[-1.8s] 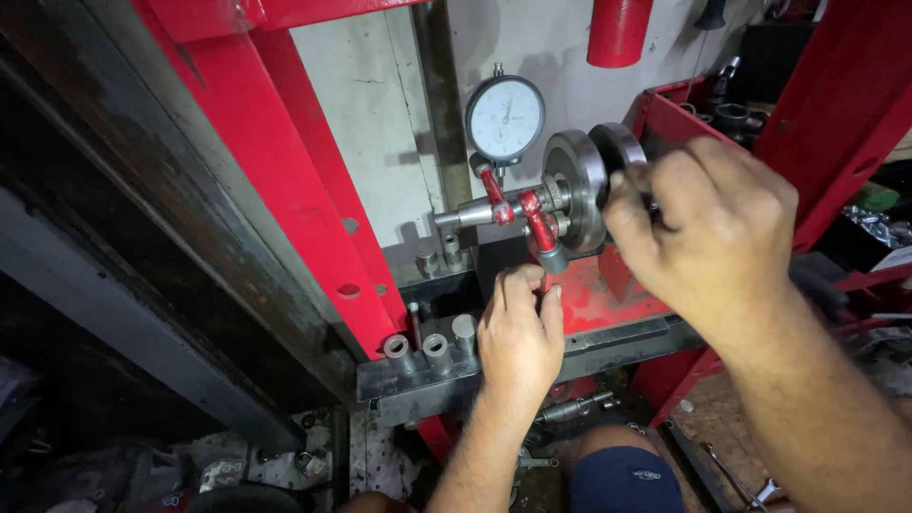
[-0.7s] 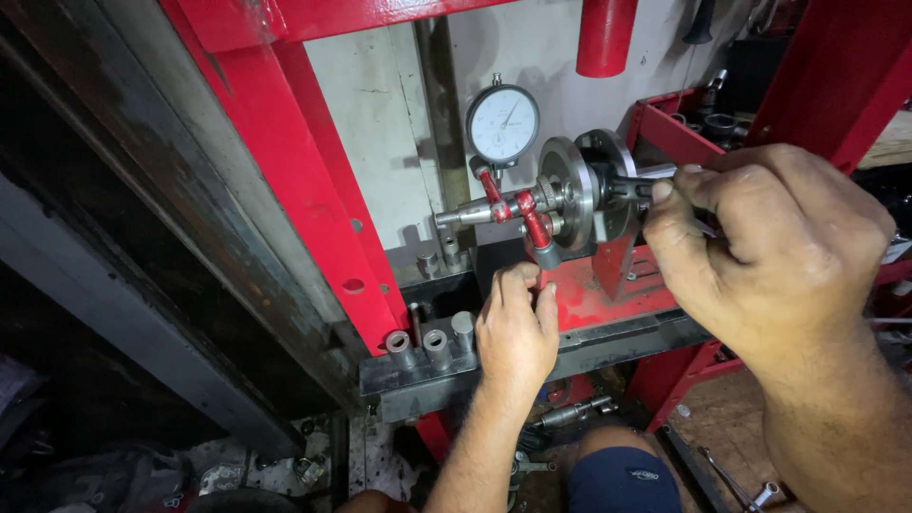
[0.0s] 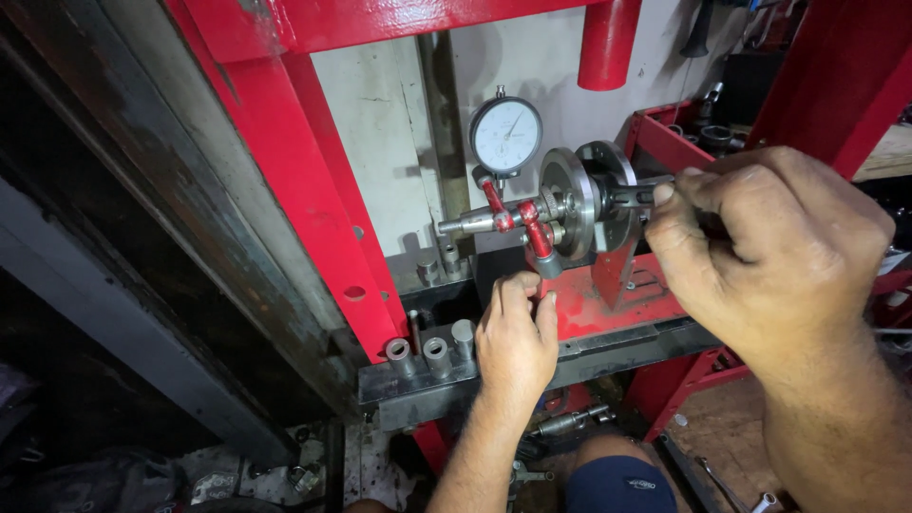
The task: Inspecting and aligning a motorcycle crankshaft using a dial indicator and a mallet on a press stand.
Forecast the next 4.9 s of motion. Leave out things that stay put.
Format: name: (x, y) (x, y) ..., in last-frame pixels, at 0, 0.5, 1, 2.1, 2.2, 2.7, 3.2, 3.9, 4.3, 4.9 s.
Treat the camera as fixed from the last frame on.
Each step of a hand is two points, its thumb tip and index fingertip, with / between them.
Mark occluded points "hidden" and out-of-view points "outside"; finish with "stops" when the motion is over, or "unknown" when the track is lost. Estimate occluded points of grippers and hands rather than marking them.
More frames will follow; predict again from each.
steel crankshaft with connecting rod: (589, 200) (590, 201) (589, 201) (591, 200) (591, 200) (593, 200) (597, 204) (591, 201) (595, 202) (658, 207)
left hand: (548, 299)/(536, 289) (549, 301)/(537, 289) (560, 308)/(508, 256) (561, 302)/(506, 245) (562, 301)/(505, 245) (565, 314)/(534, 290) (577, 267)/(550, 229) (578, 260)/(548, 229) (588, 268)/(556, 227) (573, 339)/(514, 299)
right hand: (677, 169)/(702, 200) (682, 167)/(703, 199) (683, 165)/(707, 201) (683, 164)/(703, 195) (683, 164)/(703, 195) (682, 163)/(699, 194) (673, 170)/(702, 197) (598, 262)/(598, 129) (599, 270)/(614, 124) (636, 295)/(702, 109)

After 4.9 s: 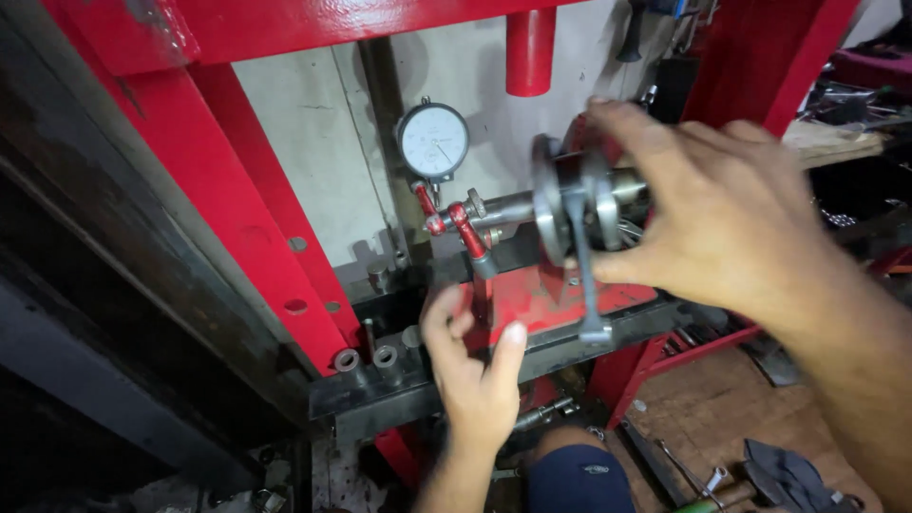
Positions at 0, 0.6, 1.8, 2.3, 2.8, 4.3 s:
steel crankshaft with connecting rod: (574, 200) (663, 474) outside outside outside outside
left hand: (511, 331)/(456, 296) (639, 452)/(648, 415) (447, 505)/(447, 505) outside/(431, 510) outside (450, 508)/(456, 510)
right hand: (561, 284)/(605, 106) outside/(668, 411) outside outside outside outside

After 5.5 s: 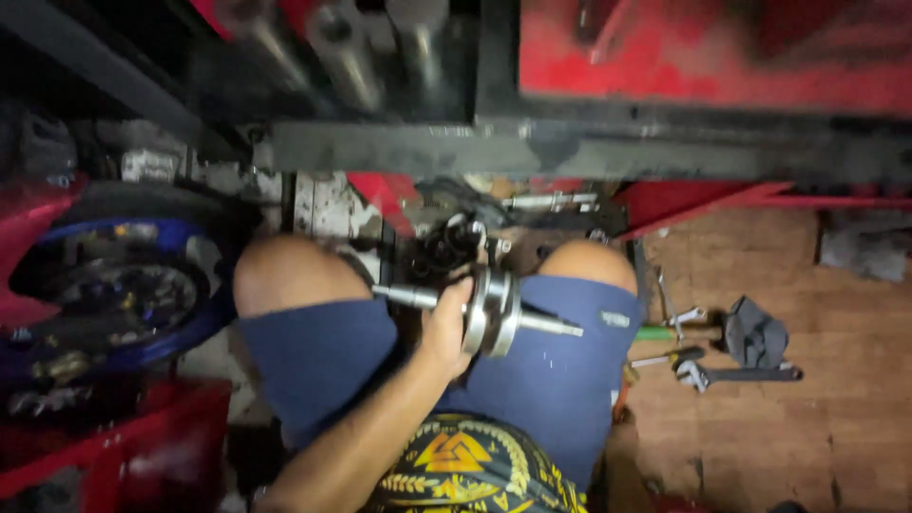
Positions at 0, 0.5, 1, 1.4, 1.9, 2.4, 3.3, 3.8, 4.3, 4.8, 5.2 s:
steel crankshaft with connecting rod: (492, 311) outside (557, 383) (469, 288) (444, 278) (430, 287) (459, 348) (570, 399) hidden hidden hidden
brass mallet with orange and black handle: (621, 403) (627, 417) (633, 432) (638, 400) (649, 357) (680, 449) (644, 435) (644, 435) hidden hidden hidden
left hand: (470, 284)/(474, 274) outside/(755, 504) (537, 342)/(566, 321) (475, 276)/(465, 275) (415, 260)/(418, 240) (399, 266)/(408, 243) (467, 296)/(481, 307) (614, 340)/(626, 352) unknown

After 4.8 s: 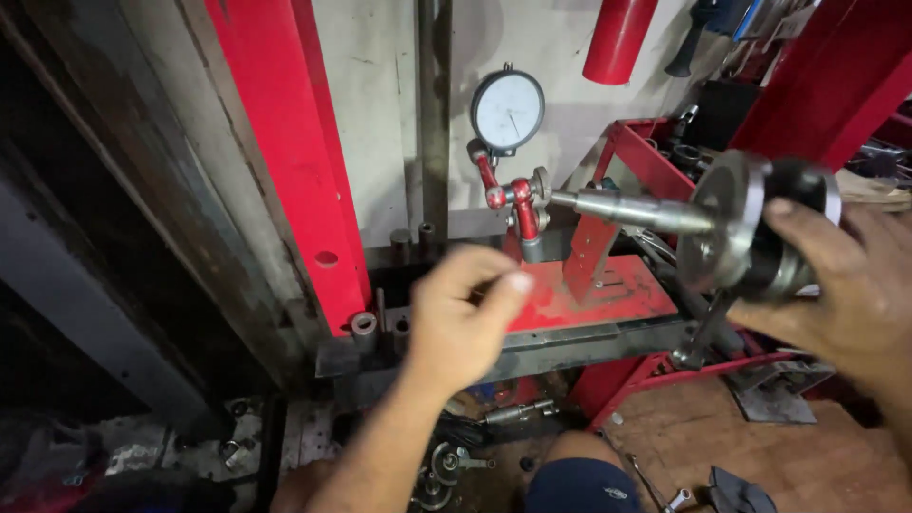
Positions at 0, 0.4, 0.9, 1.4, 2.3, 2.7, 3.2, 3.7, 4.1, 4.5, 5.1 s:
steel crankshaft with connecting rod: (762, 228) (664, 176) (599, 176) (585, 184) (595, 180) (602, 176) (605, 174) (606, 170) (603, 173) (603, 171) (605, 178)
left hand: (523, 277)/(520, 264) (490, 215)/(489, 186) (479, 212)/(478, 181) (468, 205)/(470, 181) (482, 208)/(466, 162) (517, 281)/(479, 219) (535, 304)/(509, 254) (529, 294)/(509, 252) stops
right hand: (718, 300)/(783, 214) (655, 240)/(667, 163) (593, 217)/(609, 157) (595, 248)/(605, 161) (600, 306)/(650, 298) (616, 266)/(649, 261) (616, 249)/(632, 248) (640, 265)/(665, 268) (614, 249)/(631, 250) (643, 257)/(664, 258) (623, 286)/(642, 285)

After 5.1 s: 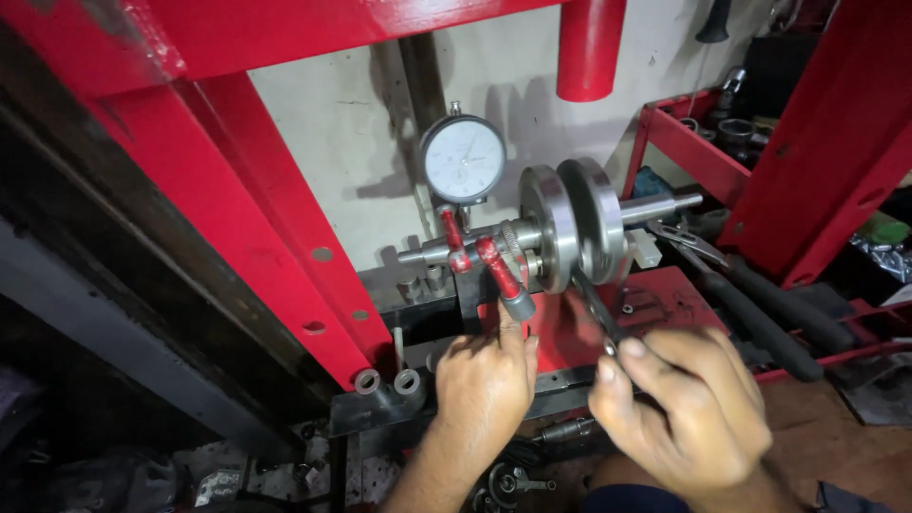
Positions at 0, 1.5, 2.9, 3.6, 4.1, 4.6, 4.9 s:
steel crankshaft with connecting rod: (571, 225) (574, 221) (558, 225) stops
right hand: (605, 356)/(628, 354) (592, 322)/(592, 306) (580, 293)/(582, 282) (605, 315)/(611, 315) (593, 336)/(596, 327) (592, 313)/(602, 313) (576, 302)/(580, 297)

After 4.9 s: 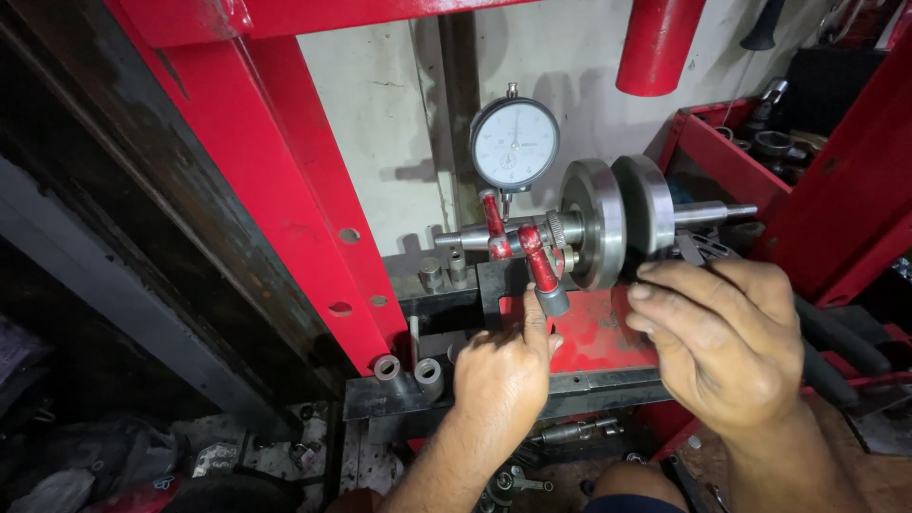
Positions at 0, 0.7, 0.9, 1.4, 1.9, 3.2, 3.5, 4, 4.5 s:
right hand: (631, 302)/(637, 297) (667, 319)/(680, 328) (634, 296)/(641, 293) (674, 352)/(689, 355) (642, 297)/(650, 301) (628, 302)/(647, 291) (655, 344)/(678, 346) (664, 297)/(694, 311) (655, 353)/(681, 345)

